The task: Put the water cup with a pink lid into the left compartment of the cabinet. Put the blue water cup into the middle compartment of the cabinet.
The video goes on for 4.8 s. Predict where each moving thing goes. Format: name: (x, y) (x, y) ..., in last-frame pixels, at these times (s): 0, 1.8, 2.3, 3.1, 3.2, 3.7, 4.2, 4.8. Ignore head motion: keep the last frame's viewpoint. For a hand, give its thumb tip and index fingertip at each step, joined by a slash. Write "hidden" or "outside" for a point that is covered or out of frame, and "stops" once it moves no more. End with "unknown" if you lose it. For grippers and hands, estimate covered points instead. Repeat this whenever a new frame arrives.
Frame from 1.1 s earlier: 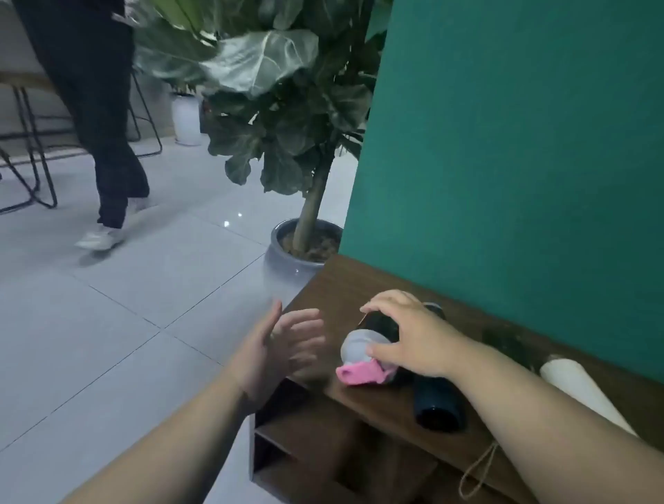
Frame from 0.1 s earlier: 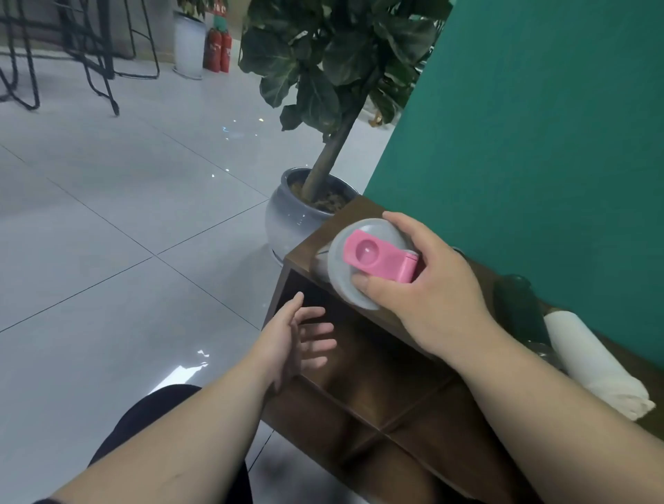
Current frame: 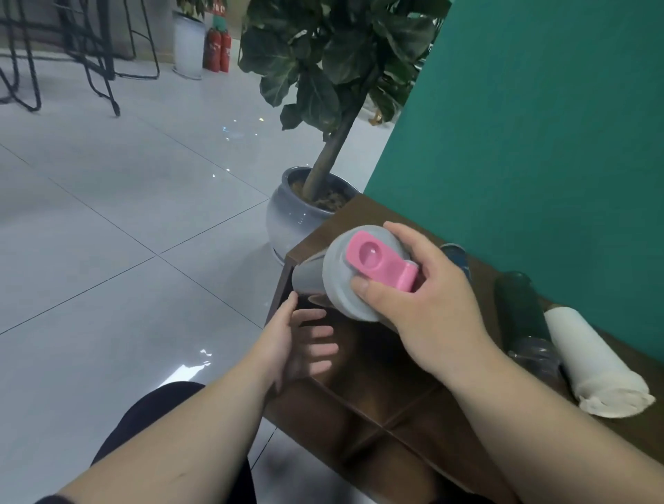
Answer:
shaker cup with pink lid: (348, 274) (314, 317) stops
blue thermos: (456, 260) (456, 260) (456, 260) (411, 365) (405, 379) (385, 378) (382, 355) (382, 354)
left hand: (296, 295)/(325, 319) (303, 334)/(308, 344) (347, 344)/(351, 353) (330, 318)/(350, 333) (343, 332)/(351, 349) (348, 368)/(351, 383) (364, 364)/(360, 357) (369, 363)/(360, 358)
right hand: (354, 283)/(381, 225) (312, 329)/(330, 323) (433, 309)/(470, 279) (422, 391)/(467, 347) (406, 405)/(451, 360) (362, 384)/(394, 368) (369, 350)/(394, 344) (364, 365)/(394, 349)

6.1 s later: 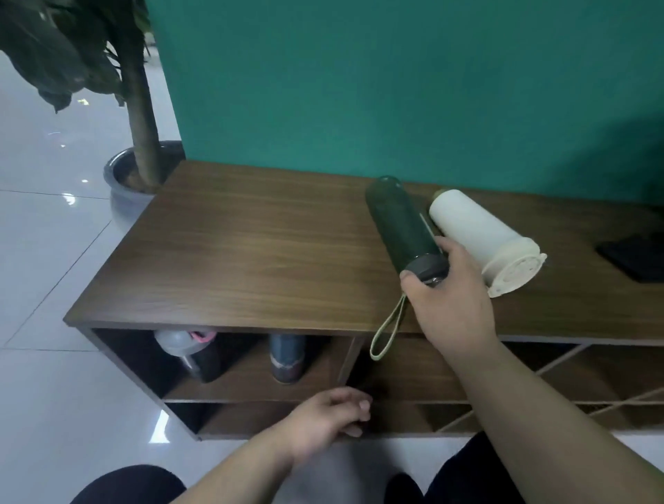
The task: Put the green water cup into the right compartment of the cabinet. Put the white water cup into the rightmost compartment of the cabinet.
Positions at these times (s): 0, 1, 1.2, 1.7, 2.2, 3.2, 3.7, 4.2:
green bottle with strap: (405, 231) (426, 428) (418, 407) (396, 361) (390, 359) stops
white lidded tumbler: (486, 241) (486, 241) (486, 241) (486, 241) (486, 241) (486, 241) (483, 237) (601, 369)
left hand: (370, 409)/(373, 406) (393, 410)/(402, 425) (387, 397)/(401, 410) (377, 353)/(385, 359) (370, 349)/(375, 348) (384, 382)/(388, 387) (400, 405)/(410, 408) (403, 410)/(416, 416)
right hand: (404, 272)/(428, 236) (435, 470)/(471, 391) (421, 419)/(446, 380) (389, 374)/(409, 343) (381, 355)/(394, 339) (467, 372)/(459, 345) (484, 252)/(536, 254) (636, 430)/outside

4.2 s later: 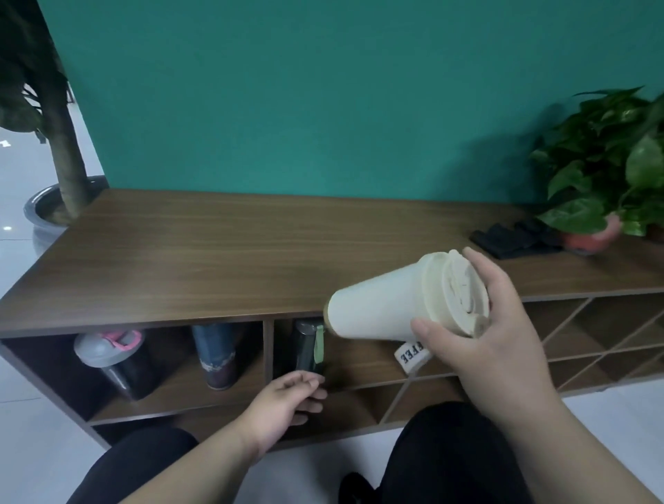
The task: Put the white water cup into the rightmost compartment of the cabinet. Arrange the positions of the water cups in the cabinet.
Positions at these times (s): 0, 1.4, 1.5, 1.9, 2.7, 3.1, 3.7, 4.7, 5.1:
white lidded tumbler: (407, 301) (374, 346) (373, 346) (379, 344) stops
left hand: (312, 383)/(324, 387) (364, 329)/(369, 335) (363, 328)/(368, 335) (367, 325)/(363, 325) (366, 323)/(367, 321) (317, 373)/(320, 372) (306, 327)/(292, 320) (187, 335)/(195, 331) (186, 330)/(209, 320)
right hand: (408, 328)/(459, 250) (367, 338)/(385, 313) (377, 340)/(386, 315) (405, 343)/(392, 313) (391, 342)/(398, 313) (357, 370)/(352, 347) (323, 349)/(315, 327) (219, 377)/(226, 329) (203, 363)/(211, 332)

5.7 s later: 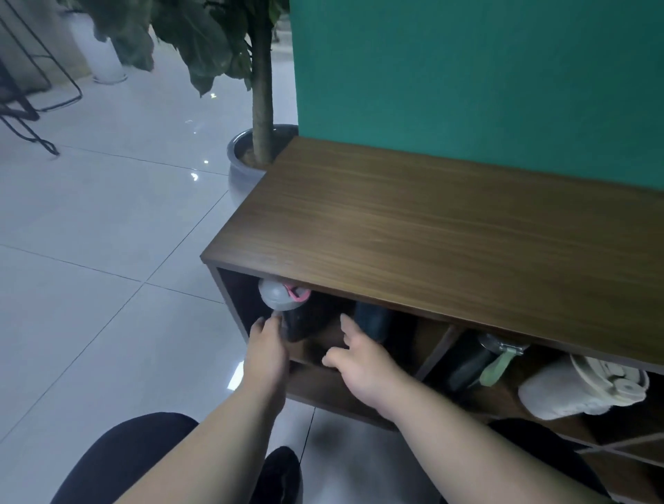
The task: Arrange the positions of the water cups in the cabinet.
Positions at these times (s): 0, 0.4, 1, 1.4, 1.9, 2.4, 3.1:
left hand: (280, 311)/(286, 312) (248, 293)/(278, 293) (248, 284)/(282, 285) (246, 277)/(280, 281) (242, 285)/(276, 287) (257, 295)/(277, 305) (252, 288)/(276, 292)
right hand: (319, 358)/(337, 313) (297, 323)/(295, 304) (290, 318)/(287, 311) (274, 345)/(284, 289) (273, 333)/(290, 287) (277, 334)/(281, 292) (282, 345)/(301, 290)

